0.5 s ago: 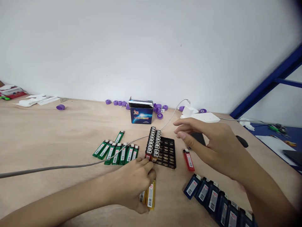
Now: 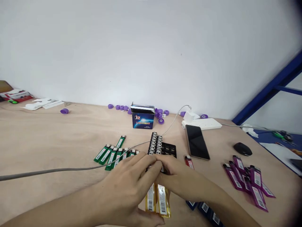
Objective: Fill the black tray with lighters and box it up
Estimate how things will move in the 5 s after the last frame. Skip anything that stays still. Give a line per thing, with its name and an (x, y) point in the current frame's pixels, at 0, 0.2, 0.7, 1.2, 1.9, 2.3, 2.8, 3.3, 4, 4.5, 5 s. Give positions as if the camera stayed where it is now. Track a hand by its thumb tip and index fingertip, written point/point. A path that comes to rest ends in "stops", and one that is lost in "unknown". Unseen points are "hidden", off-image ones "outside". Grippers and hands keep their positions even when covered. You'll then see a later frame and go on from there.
yellow lighter: (163, 199) (165, 185) (159, 178) (159, 165) (162, 136) (160, 135) (159, 135) (160, 135) hidden hidden hidden
yellow lighter: (151, 197) (153, 181) (148, 175) (148, 170) (159, 191) (159, 191) (159, 192) (159, 192) (146, 172) (196, 163) (182, 163)
left hand: (166, 216)/(164, 169) (163, 207)/(161, 149) (169, 179)/(171, 191) (164, 173)/(167, 169) (144, 180)/(164, 163) (144, 180)/(164, 164) (142, 178)/(165, 164) (142, 177)/(166, 163) (155, 175)/(169, 176) (155, 217)/(163, 211) (131, 174)/(139, 152)
right hand: (146, 173)/(141, 173) (149, 159)/(142, 161) (151, 152)/(156, 172) (162, 156)/(154, 149) (164, 137)/(160, 134) (164, 137)/(158, 132) (164, 139)/(157, 131) (169, 142)/(159, 127) (166, 152)/(160, 139) (192, 154)/(194, 152) (179, 155)/(176, 151)

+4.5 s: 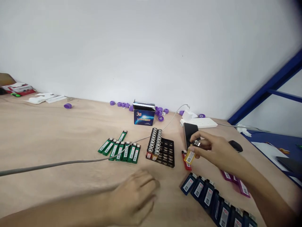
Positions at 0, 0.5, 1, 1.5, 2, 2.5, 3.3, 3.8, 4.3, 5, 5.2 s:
yellow lighter: (191, 154) (179, 156) stops
green lighter: (136, 154) (136, 154) (136, 154) (137, 156) (138, 156) (147, 187) (161, 197) (155, 186) (169, 161) (162, 156) (162, 156)
green lighter: (131, 153) (131, 154) (132, 156) (132, 157) (133, 157) (140, 185) (146, 186) (137, 187) (141, 171) (146, 168) (146, 168)
left hand: (154, 197)/(161, 193) (133, 165)/(141, 145) (132, 165)/(143, 147) (133, 166)/(144, 145) (134, 165)/(145, 145) (142, 204)/(155, 163) (150, 207)/(152, 183) (151, 194)/(141, 196) (148, 170)/(154, 154) (151, 167)/(158, 148) (151, 167)/(157, 147)
right hand: (188, 146)/(190, 145) (177, 149)/(174, 146) (187, 161)/(183, 155) (159, 211)/(156, 210) (147, 210)/(144, 212) (152, 186)/(147, 182) (158, 175)/(158, 189) (157, 182)/(155, 183) (170, 158)/(170, 157) (163, 155)/(160, 152) (163, 156)/(159, 152)

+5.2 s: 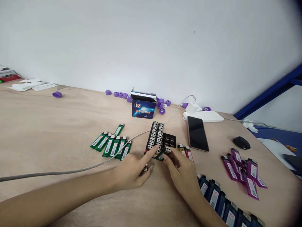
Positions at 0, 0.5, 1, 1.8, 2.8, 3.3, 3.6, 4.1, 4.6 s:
green lighter: (145, 168) (141, 168) (150, 183) (184, 145) (167, 146) stops
left hand: (151, 166)/(158, 144) (151, 174)/(154, 157) (163, 187)/(161, 169) (160, 206)/(166, 204) (156, 207)/(164, 211) (154, 199)/(159, 206) (131, 159)/(137, 155) (126, 173)/(134, 140) (134, 167)/(134, 146)
right hand: (164, 154)/(160, 149) (168, 158)/(167, 149) (153, 184)/(158, 191) (190, 143)/(189, 142) (167, 143)/(167, 144) (171, 151)/(162, 147) (185, 181)/(178, 176) unknown

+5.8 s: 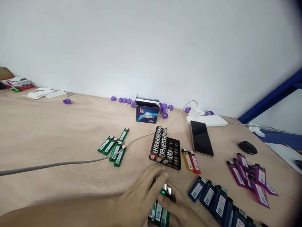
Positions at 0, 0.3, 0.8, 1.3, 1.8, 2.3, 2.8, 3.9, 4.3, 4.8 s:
green lighter: (165, 214) (177, 196) (173, 198) (167, 200) (168, 211) (169, 218) hidden outside (175, 211) (191, 163)
green lighter: (159, 211) (170, 192) (163, 193) (159, 191) (160, 189) (165, 195) (168, 196) (170, 213) (167, 201) (162, 187)
green lighter: hidden hidden (162, 183) (153, 176) (158, 173) (160, 177) hidden (169, 191) (166, 182) (159, 184)
green lighter: (153, 211) (160, 194) (155, 198) (149, 193) (152, 186) (155, 192) (158, 203) (159, 204) (156, 195) (153, 195)
left hand: outside/(168, 176) (179, 223)/(178, 193) outside/(188, 219) (172, 195)/(173, 212) (174, 203)/(178, 200) (179, 211)/(178, 205) (172, 218)/(174, 200) outside (176, 222)/(179, 218) (168, 194)/(163, 199)

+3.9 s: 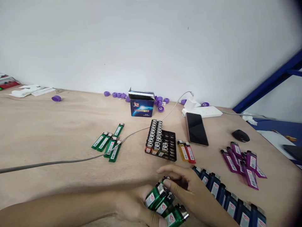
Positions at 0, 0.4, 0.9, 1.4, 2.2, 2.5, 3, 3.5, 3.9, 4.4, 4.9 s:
green lighter: (176, 216) (169, 202) (186, 153) (172, 139) (168, 140) (166, 140) (166, 141) (170, 141) stops
green lighter: (165, 204) (162, 193) (158, 179) (162, 173) (162, 176) (162, 176) (162, 176) (163, 174) (177, 155) (172, 139) (169, 138)
green lighter: (165, 183) (161, 174) (154, 177) (159, 175) (158, 176) (158, 177) (158, 177) (159, 161) (160, 168) (164, 174) (164, 175)
green lighter: (154, 196) (151, 187) (148, 187) (155, 178) (155, 180) (155, 180) (155, 179) (152, 177) (153, 177) (156, 178) (155, 181)
left hand: outside/(170, 221) (170, 213)/(174, 207) (163, 186)/(159, 190) (157, 155)/(158, 161) (153, 159)/(157, 164) (154, 159)/(157, 164) (152, 159)/(157, 163) (171, 184)/(173, 192) (169, 173)/(171, 178) (153, 154)/(170, 153) (156, 158)/(168, 155)
right hand: (160, 178)/(156, 175) (172, 169)/(161, 157) (192, 149)/(188, 145) (173, 139)/(174, 130) (170, 144)/(163, 134) (169, 146)/(163, 134) (169, 147)/(161, 142) (170, 169)/(165, 158) (185, 142)/(180, 147) (176, 139)/(175, 134) (171, 142)/(167, 135)

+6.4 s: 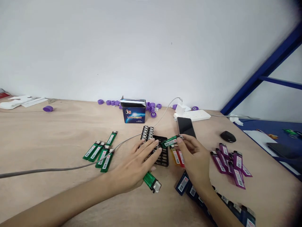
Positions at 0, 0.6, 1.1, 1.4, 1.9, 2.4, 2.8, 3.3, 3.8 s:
green lighter: (171, 141) (162, 141) (157, 138) (159, 139) (157, 139) (155, 141) (155, 141) (158, 141) (158, 141)
green lighter: (151, 182) (150, 183) (147, 184) (148, 184) (149, 184) (149, 184) (148, 184) (147, 185) (138, 168)
left hand: (151, 162)/(161, 150) (143, 162)/(160, 155) (143, 165)/(162, 155) (143, 163)/(161, 156) (143, 162)/(160, 156) (145, 163)/(160, 156) (144, 164)/(159, 157) (146, 165)/(160, 157) (160, 180)/(151, 203)
right hand: (177, 137)/(178, 136) (162, 141)/(158, 139) (160, 138)/(156, 137) (160, 138)/(157, 139) (159, 141)/(156, 140) (159, 141)/(155, 142) (159, 143)/(155, 145) (166, 139)/(158, 137) (141, 172)/(137, 173)

